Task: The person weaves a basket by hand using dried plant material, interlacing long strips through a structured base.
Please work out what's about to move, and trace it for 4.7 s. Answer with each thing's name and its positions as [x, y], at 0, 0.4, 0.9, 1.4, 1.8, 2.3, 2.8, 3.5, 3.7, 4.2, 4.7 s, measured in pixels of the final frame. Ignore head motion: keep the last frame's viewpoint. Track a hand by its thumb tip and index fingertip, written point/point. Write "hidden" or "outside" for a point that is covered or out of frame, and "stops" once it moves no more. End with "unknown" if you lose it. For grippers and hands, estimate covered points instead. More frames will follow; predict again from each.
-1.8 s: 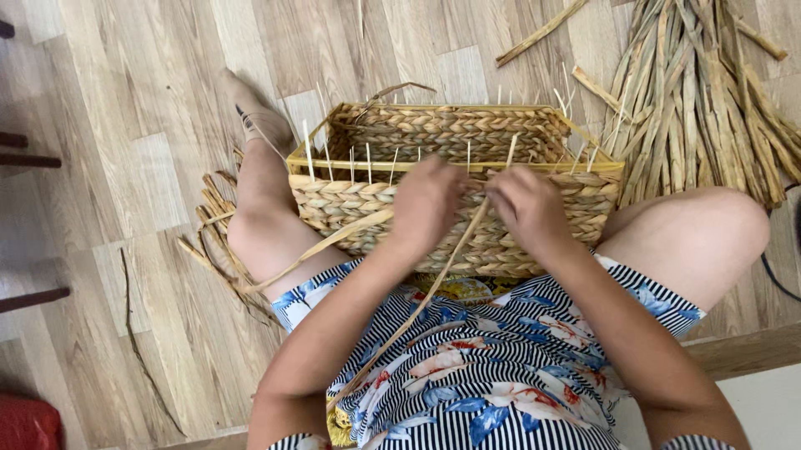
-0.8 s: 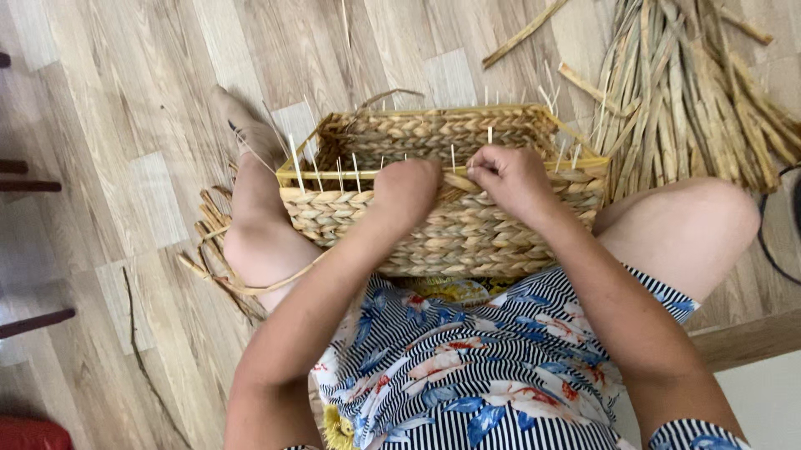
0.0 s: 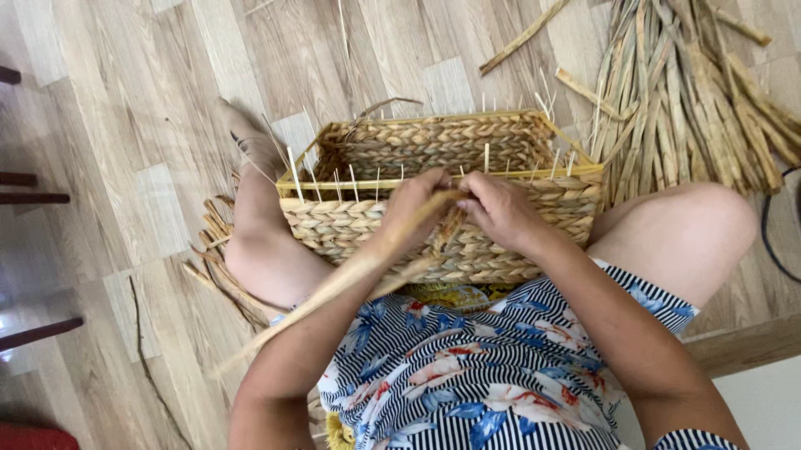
long dried strip with reddish tip: [407, 273] [405, 277] [404, 291] [454, 216] [432, 190] [305, 196] [320, 238] [326, 191] [328, 198] [351, 184] [448, 190]
shorter dried plant strip: [338, 285] [293, 257] [314, 229] [313, 229] [301, 229] [312, 227] [311, 285] [382, 256] [394, 253] [387, 243] [373, 233]
left hand: [451, 198]/[456, 200] [430, 197]/[421, 180] [464, 231]/[450, 233] [453, 223]/[457, 224] [421, 193]/[419, 187] [392, 232]/[395, 231] [426, 200]/[430, 198] [440, 177]/[457, 178] [446, 197]/[454, 198] [433, 195]/[441, 196] [425, 179]/[422, 183]
right hand: [461, 198]/[470, 191] [453, 196]/[453, 196] [456, 184]/[456, 183] [456, 184]/[457, 182] [449, 189]/[455, 186] [439, 197]/[446, 194] [440, 196]/[449, 202] [446, 207]/[449, 202] [445, 204]/[446, 198] [442, 215]/[448, 208] [464, 219]/[478, 225]

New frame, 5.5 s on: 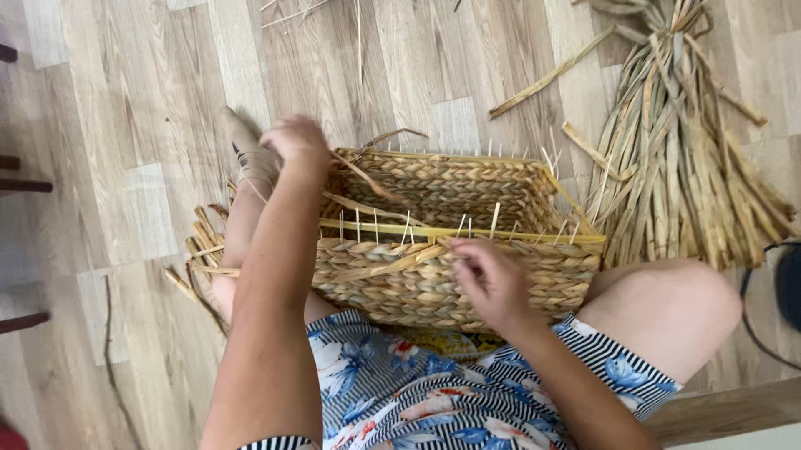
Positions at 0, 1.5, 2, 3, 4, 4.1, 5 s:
woven rectangular basket: [448, 243] [442, 245] [438, 243] [506, 245] [502, 251] [503, 250] [496, 247]
long dried strip with reddish tip: [369, 181] [400, 260] [324, 318] [353, 293] [326, 331] [320, 339] [310, 379]
shorter dried plant strip: [357, 273] [302, 342] [401, 306] [457, 300] [370, 219] [372, 189] [359, 229]
left hand: [316, 153]/[290, 135] [397, 306]/[399, 300] [380, 251]/[389, 251] [363, 287]/[368, 270] [456, 243]/[463, 238] [454, 274]/[461, 258] [459, 243]/[459, 232]
right hand: [457, 258]/[454, 253] [421, 279]/[425, 274] [335, 398]/[306, 379] [502, 211]/[503, 210] [477, 236]/[480, 232] [479, 232]/[487, 224] [482, 236]/[475, 229]

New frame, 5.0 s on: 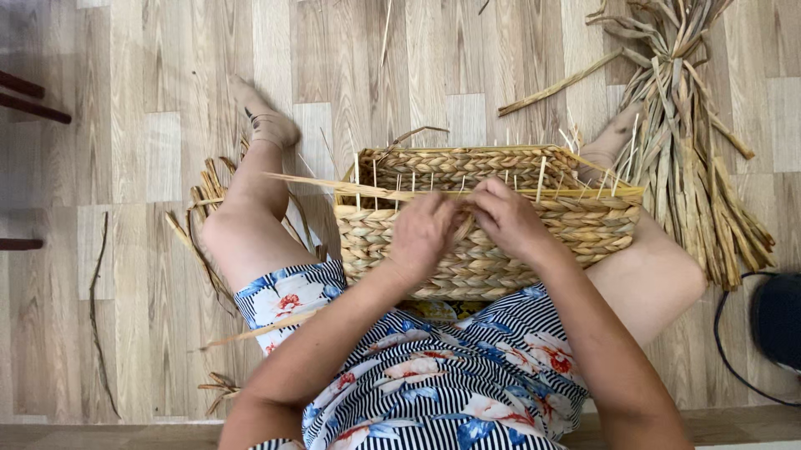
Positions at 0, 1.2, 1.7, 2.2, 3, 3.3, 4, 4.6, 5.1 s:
woven rectangular basket: [483, 222] [476, 229] [483, 221] [490, 223] [490, 221] [494, 224] stops
long dried strip with reddish tip: [288, 323] [302, 270] [333, 231] [348, 270] [303, 271] [307, 266] [289, 267] [305, 284] [295, 285]
shorter dried plant strip: [357, 189] [325, 236] [331, 249] [339, 261] [449, 241] [455, 230] [359, 162] [354, 210] [314, 235]
left hand: [450, 213]/[451, 202] [417, 223]/[425, 208] [448, 215]/[442, 210] [454, 213]/[454, 200] [412, 218]/[413, 211] [449, 245]/[430, 235] [411, 217]/[411, 212] [435, 229]/[430, 218] [394, 240]/[393, 226]
right hand: [471, 212]/[466, 204] [449, 216]/[452, 215] [461, 207]/[464, 204] [471, 219]/[467, 212] [454, 203]/[454, 202] [456, 200]/[453, 200] [441, 212]/[447, 213] [436, 214]/[438, 215] [440, 208]/[440, 209]

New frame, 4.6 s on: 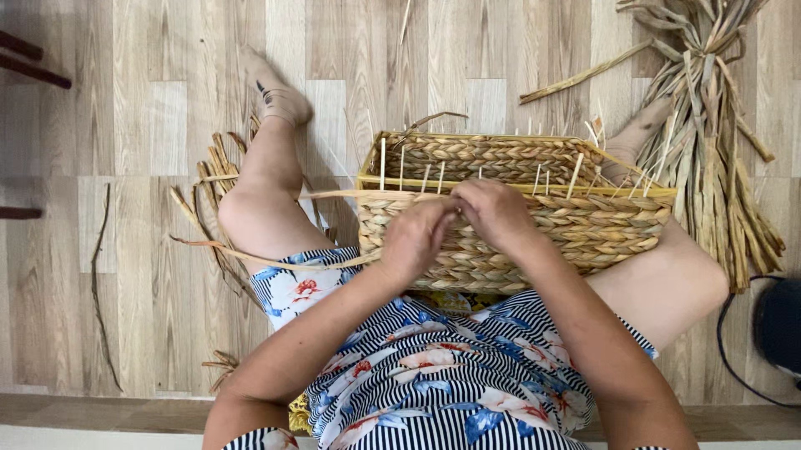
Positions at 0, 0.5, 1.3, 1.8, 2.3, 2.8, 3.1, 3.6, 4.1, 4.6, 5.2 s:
long dried strip with reddish tip: [313, 266] [303, 267] [398, 247] [399, 255] [394, 250] [394, 250] [394, 250] [291, 283] [281, 286] [312, 288] [283, 277]
shorter dried plant strip: [369, 194] [328, 217] [371, 197] [371, 197] [371, 197] [371, 197] [371, 197] [338, 208] [344, 203] [344, 197] [334, 202]
wide pale dried strip: hidden hidden [222, 243] [223, 244] [178, 300] [359, 211] [381, 204] [322, 234] [329, 236] [323, 237] [306, 246]
left hand: [453, 217]/[449, 206] [412, 226]/[412, 212] [241, 276]/[244, 277] [251, 269]/[251, 274] [252, 266]/[267, 252] [290, 227]/[302, 219] [330, 233]/[327, 200] [444, 209]/[444, 198] [441, 206]/[440, 199] [440, 225]/[442, 206] [412, 194]/[413, 187]
right hand: [454, 202]/[456, 203] [458, 196]/[458, 197] [492, 189]/[495, 174] [482, 197]/[482, 192] [402, 252]/[392, 230] [534, 190]/[537, 182] [515, 188]/[517, 182] [474, 194]/[470, 193] [462, 216]/[462, 210] [462, 188]/[461, 188] [444, 197]/[451, 204]

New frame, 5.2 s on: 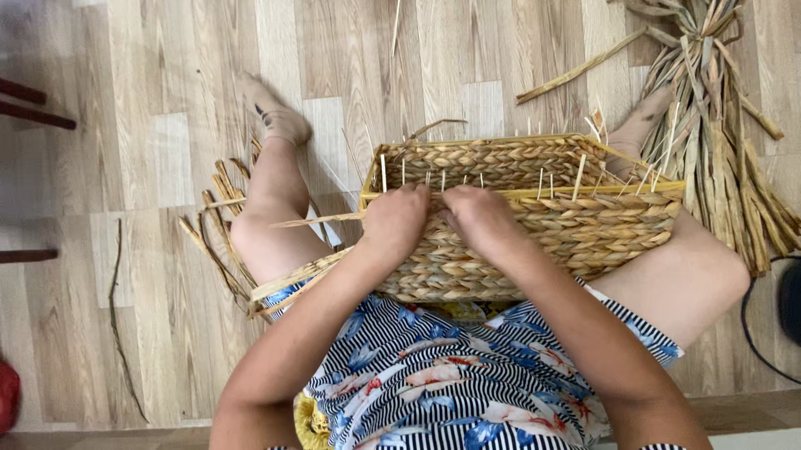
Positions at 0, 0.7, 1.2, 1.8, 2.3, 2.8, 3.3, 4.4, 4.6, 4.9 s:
long dried strip with reddish tip: [294, 295] [345, 234] [336, 224] [331, 224] [308, 248] [324, 252] [310, 269] [334, 212] [349, 215] [319, 201]
shorter dried plant strip: [338, 217] [336, 224] [340, 241] [346, 240] [420, 203] [369, 222] [414, 230] [374, 192] [387, 201] [406, 232]
wide pale dried strip: [313, 266] [323, 270] [296, 313] [297, 317] [297, 241] [321, 240] [296, 245] [287, 256] [285, 292] [389, 243]
left hand: [414, 205]/[415, 197] [440, 205]/[439, 205] [417, 211]/[420, 183] [424, 242]/[412, 224] [394, 205]/[394, 200] [423, 207]/[422, 201] [393, 210]/[389, 204] [391, 214]/[391, 196] [403, 199]/[405, 209] [388, 217]/[386, 206]
right hand: [447, 206]/[454, 212] [451, 206]/[454, 203] [445, 201]/[445, 202] [448, 194]/[445, 191] [427, 205]/[432, 199] [436, 204]/[439, 205] [423, 199]/[421, 201] [412, 198]/[416, 200] [415, 203]/[416, 204] [403, 207]/[404, 204]

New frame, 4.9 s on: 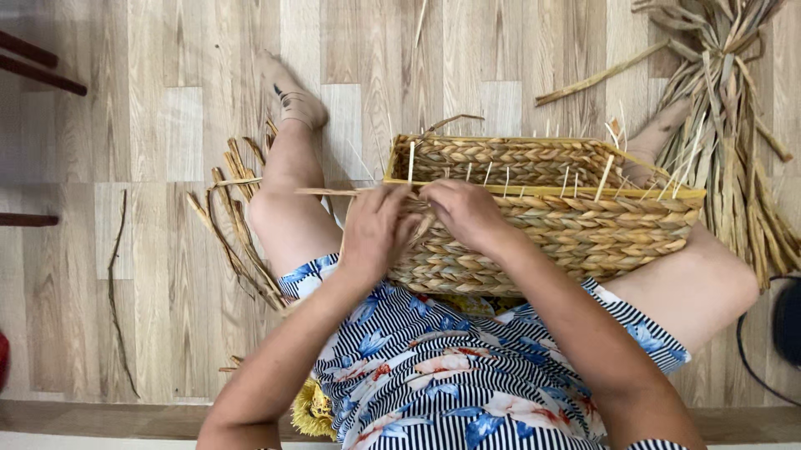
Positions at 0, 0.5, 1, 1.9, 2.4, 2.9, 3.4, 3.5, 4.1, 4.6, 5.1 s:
long dried strip with reddish tip: [332, 191] [415, 206] [370, 203] [306, 270] [385, 234] [378, 188] [299, 150] [332, 136] [347, 115] [364, 265] [406, 253]
shorter dried plant strip: [419, 229] [398, 221] [377, 213] [403, 268] [400, 263] [373, 222] [345, 179] [350, 169] [395, 220] [395, 219] hidden
wide pale dried strip: [407, 238] [395, 222] [383, 206] [293, 205] [283, 232] [278, 236] [311, 224] [278, 233] [331, 231] [368, 229] [378, 225]
left hand: [409, 211]/[408, 200] [391, 220]/[390, 205] [343, 205]/[337, 200] [403, 214]/[398, 205] [375, 206]/[367, 198] [366, 193]/[370, 186] [286, 173]/[264, 148] [341, 195]/[335, 181] [389, 196]/[391, 188] [387, 190]/[382, 173] [375, 177]/[375, 171]
right hand: [423, 203]/[423, 199] [423, 191]/[421, 186] [408, 207]/[414, 200] [407, 193]/[410, 196] [411, 185]/[407, 185] [412, 185]/[414, 185] [387, 195]/[399, 197] [389, 192]/[401, 197] [400, 198]/[399, 182] [393, 197]/[397, 195] [392, 208]/[393, 198]

